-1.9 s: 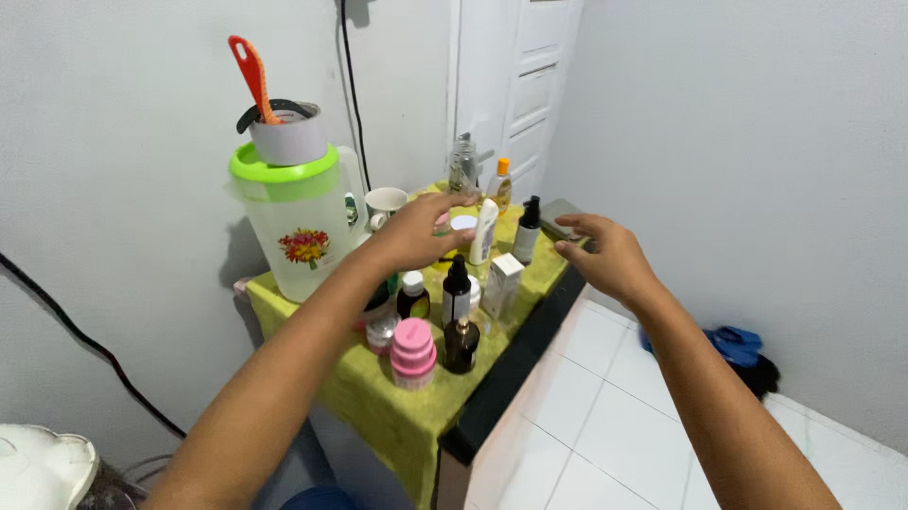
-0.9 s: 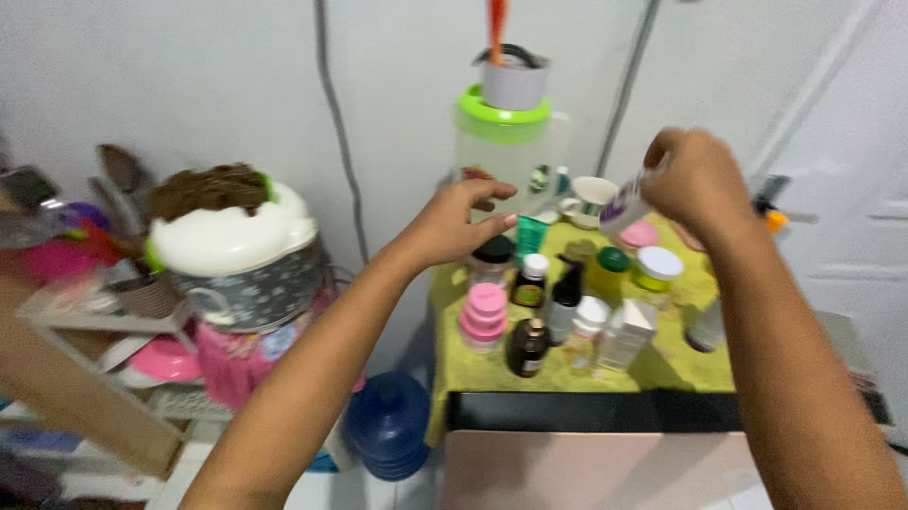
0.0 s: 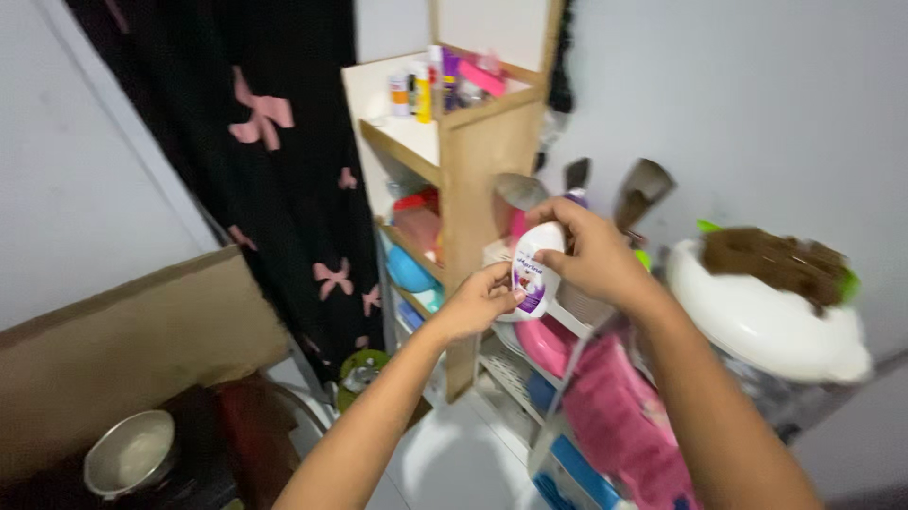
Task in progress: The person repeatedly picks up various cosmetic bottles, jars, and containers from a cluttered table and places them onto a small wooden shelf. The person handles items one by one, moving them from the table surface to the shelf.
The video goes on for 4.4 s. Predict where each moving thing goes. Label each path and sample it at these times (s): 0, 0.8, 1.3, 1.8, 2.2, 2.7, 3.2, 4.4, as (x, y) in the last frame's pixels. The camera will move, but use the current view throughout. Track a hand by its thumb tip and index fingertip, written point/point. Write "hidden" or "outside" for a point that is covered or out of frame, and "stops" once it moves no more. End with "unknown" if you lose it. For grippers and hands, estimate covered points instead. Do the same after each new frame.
white lotion bottle with purple label: (535, 269) (383, 126) (413, 87) (409, 89) (407, 85) stops
left hand: (522, 294)/(531, 277) (373, 139)/(374, 134) (372, 131)/(371, 119) (376, 132)/(375, 116) (380, 133)/(378, 117) (412, 98)/(409, 67) (561, 135)/(580, 85) outside
right hand: (538, 260)/(533, 220) (377, 140)/(383, 131) (405, 101)/(417, 98) (402, 107)/(415, 104) (401, 105)/(415, 105) (406, 46)/(419, 22) (621, 138)/(662, 111) unknown

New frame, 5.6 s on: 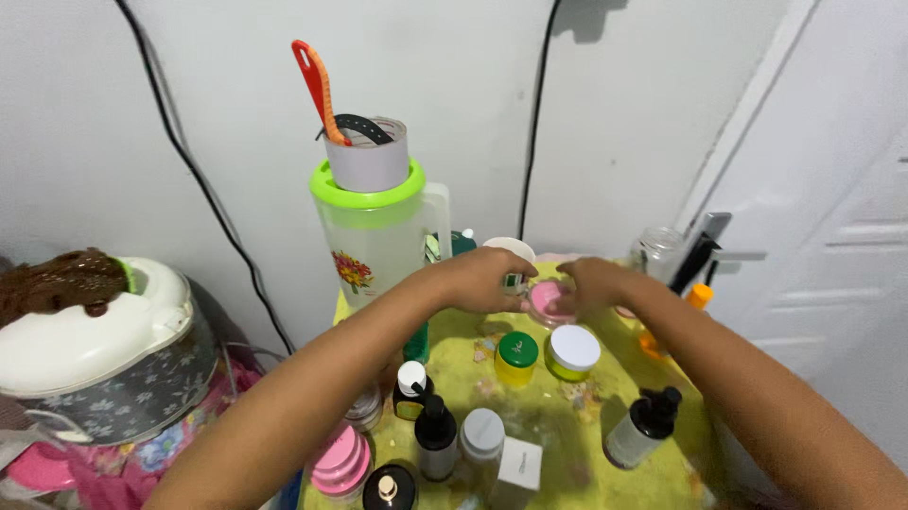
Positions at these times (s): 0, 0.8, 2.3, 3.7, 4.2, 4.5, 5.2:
flat round pink jar: (550, 300) (530, 256) outside outside outside outside outside
left hand: (523, 311)/(531, 274) (457, 270)/(440, 229) outside outside outside outside outside
right hand: (552, 315)/(559, 271) (517, 291)/(539, 243) outside outside outside outside outside

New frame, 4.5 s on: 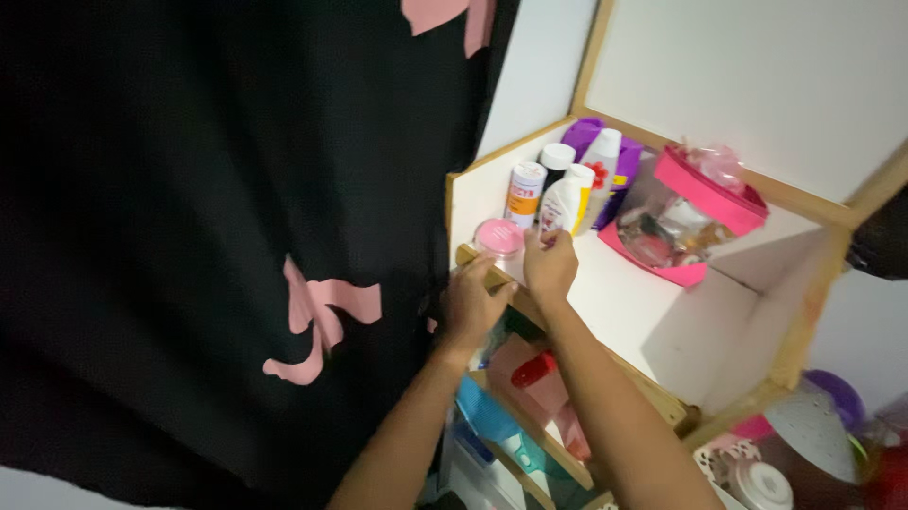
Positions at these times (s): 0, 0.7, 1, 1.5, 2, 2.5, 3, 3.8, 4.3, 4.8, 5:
clear jar with black lid: hidden hidden hidden hidden hidden hidden hidden outside (545, 357) (480, 212) (464, 203)
left hand: (513, 286)/(494, 261) outside outside unknown
right hand: (529, 230)/(544, 240) outside unknown

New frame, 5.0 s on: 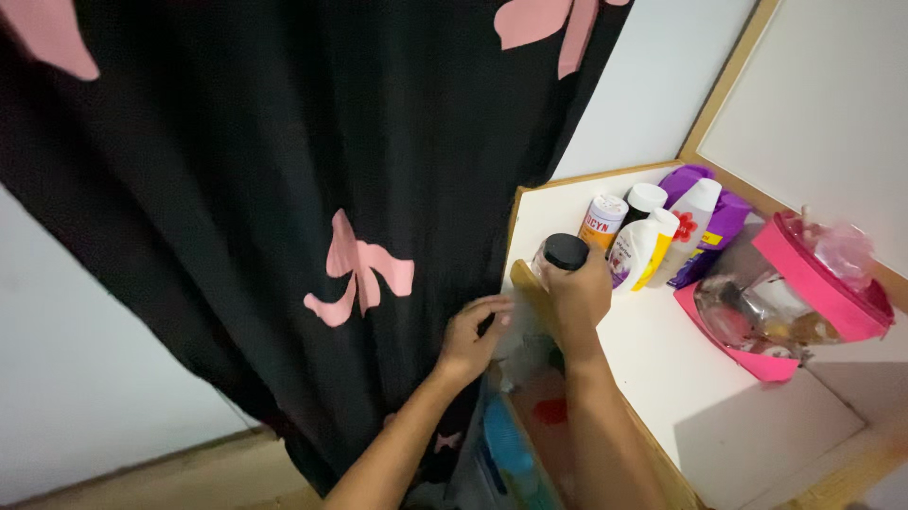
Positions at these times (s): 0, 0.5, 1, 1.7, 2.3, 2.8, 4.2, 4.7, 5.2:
left hand: (506, 318)/(510, 304) (535, 326)/(540, 308) outside unknown
right hand: (542, 255)/(579, 246) (581, 272)/(631, 242) outside unknown

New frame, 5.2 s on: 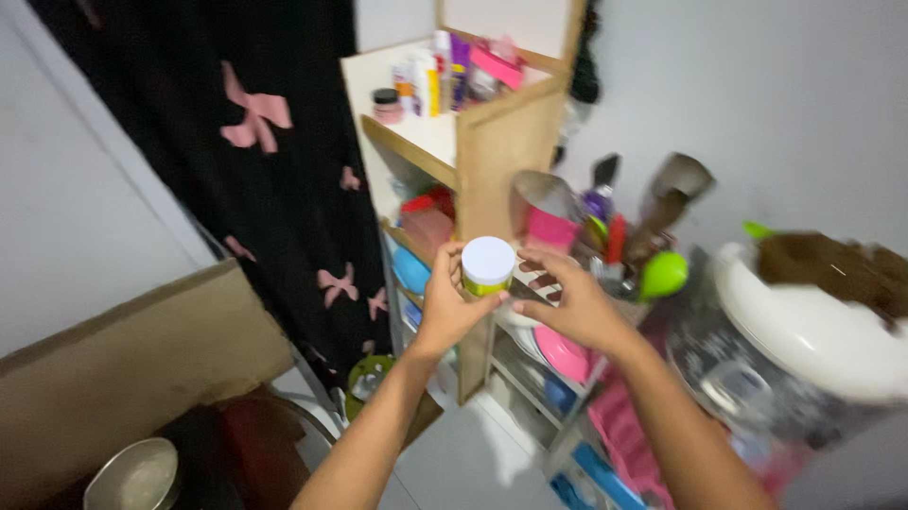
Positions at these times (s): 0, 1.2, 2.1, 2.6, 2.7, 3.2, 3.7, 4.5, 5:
yellow-green jar with white lid: (487, 268) (391, 106) stops
left hand: (505, 295)/(472, 247) (362, 126)/(376, 128) (379, 109)/(379, 101) (507, 116)/(516, 64) (555, 152)/(575, 93) outside outside outside outside
right hand: (517, 310)/(522, 256) (375, 120)/(409, 99) (387, 89)/(408, 63) (526, 110)/(551, 74) (578, 148)/(612, 106) outside unknown

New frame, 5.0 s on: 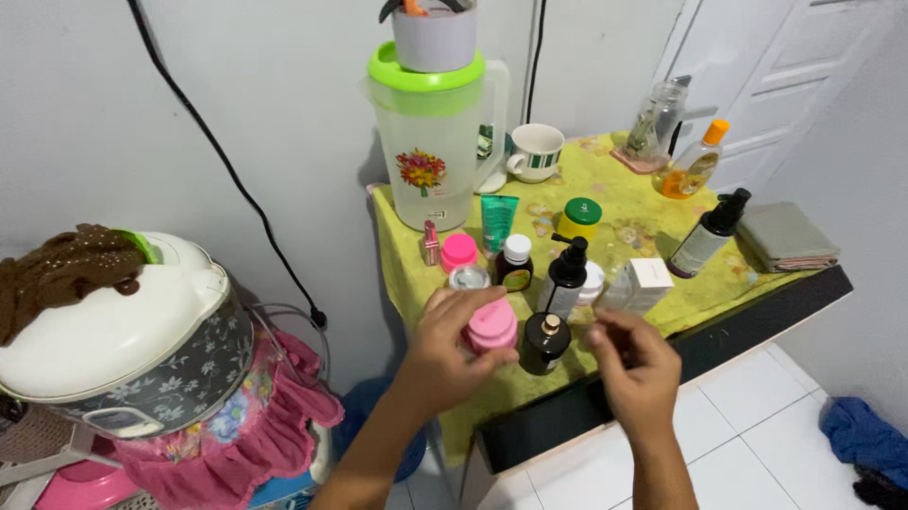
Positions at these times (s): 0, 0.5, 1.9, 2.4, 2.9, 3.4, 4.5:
stack of small pink jars: (491, 322) (673, 345) hidden hidden hidden hidden hidden
white-labelled jar with pink lid: (484, 348) (484, 348) outside outside outside outside outside
left hand: (520, 356)/(501, 290) (640, 397)/(657, 314) outside/(136, 479) outside outside outside outside
right hand: (596, 333)/(602, 313) (641, 355)/(686, 311) (257, 509)/(240, 442) outside outside outside outside

